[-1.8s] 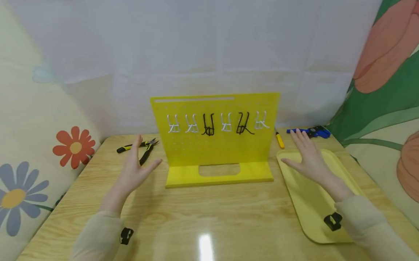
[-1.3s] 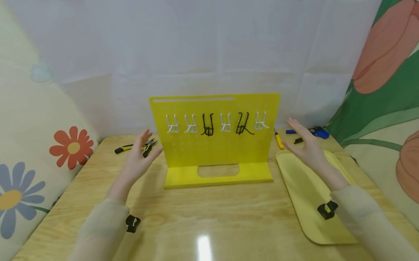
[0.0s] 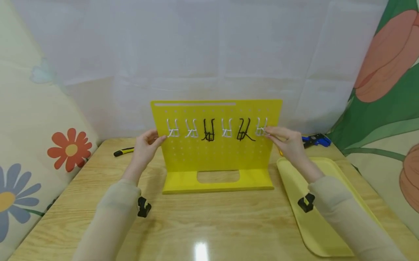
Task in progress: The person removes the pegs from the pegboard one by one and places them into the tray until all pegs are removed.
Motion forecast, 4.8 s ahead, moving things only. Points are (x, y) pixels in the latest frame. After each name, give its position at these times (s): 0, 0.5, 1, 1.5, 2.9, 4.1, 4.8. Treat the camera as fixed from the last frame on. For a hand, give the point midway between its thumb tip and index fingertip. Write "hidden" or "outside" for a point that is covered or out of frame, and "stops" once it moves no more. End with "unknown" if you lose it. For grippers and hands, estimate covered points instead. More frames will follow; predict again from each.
white wire peg hook: (262, 128) (262, 129) (262, 128) (262, 129) (299, 144) (297, 171) (294, 173)
right hand: (251, 133) (250, 132) (248, 129) (248, 129) (288, 139) (282, 159) (281, 157)

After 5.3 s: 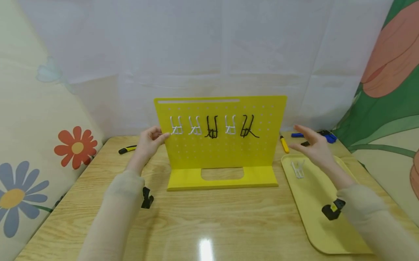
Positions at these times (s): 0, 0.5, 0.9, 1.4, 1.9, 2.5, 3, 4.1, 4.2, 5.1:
black wire peg hook: (247, 128) (247, 128) (247, 128) (247, 128) (247, 127) (248, 126) (261, 132) (318, 159) (319, 161) (315, 169)
right hand: (277, 135) (252, 137) (242, 137) (237, 137) (233, 137) (232, 138) (245, 137) (308, 149) (307, 150) (300, 156)

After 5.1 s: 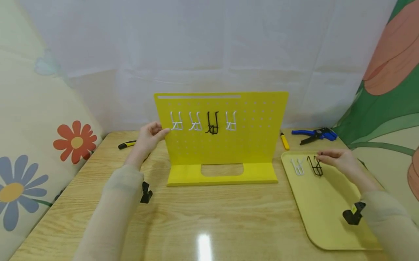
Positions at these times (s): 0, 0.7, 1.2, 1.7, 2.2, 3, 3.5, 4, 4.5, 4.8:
white wire peg hook: (230, 123) (230, 123) (230, 123) (230, 123) (230, 123) (230, 123) (230, 122) (230, 122) (237, 121) (251, 119)
right hand: (300, 154) (304, 139) (285, 131) (262, 132) (230, 133) (215, 132) (211, 130) (211, 129) (218, 128) (235, 123)

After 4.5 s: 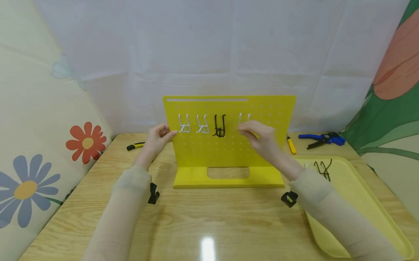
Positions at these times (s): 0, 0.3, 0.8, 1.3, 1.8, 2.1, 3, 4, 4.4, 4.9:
white wire peg hook: (244, 123) (258, 122) (294, 128) (329, 141) (344, 160) (345, 169) (343, 173) stops
right hand: (225, 130) (242, 126) (280, 126) (318, 134) (331, 151) (330, 159) unknown

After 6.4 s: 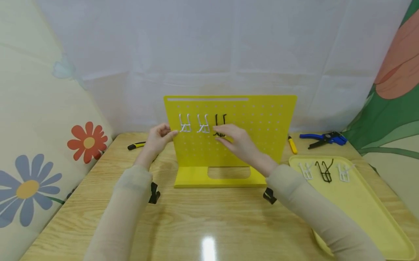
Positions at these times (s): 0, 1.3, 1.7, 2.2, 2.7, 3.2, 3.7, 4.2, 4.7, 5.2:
black wire peg hook: (221, 126) (221, 126) (220, 127) (244, 132) (287, 140) (320, 156) (324, 179) (318, 194) (317, 199) (319, 194)
right hand: (201, 134) (202, 134) (201, 136) (228, 139) (273, 144) (310, 154) (310, 170) (302, 182) (302, 184) (304, 179)

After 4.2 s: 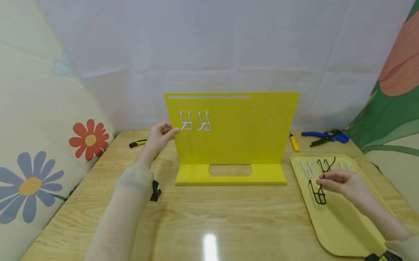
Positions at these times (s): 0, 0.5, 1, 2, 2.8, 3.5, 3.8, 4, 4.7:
right hand: (303, 180) (303, 182) (305, 177) (280, 152) (233, 141) (203, 132) (193, 131) (188, 131) (186, 133)

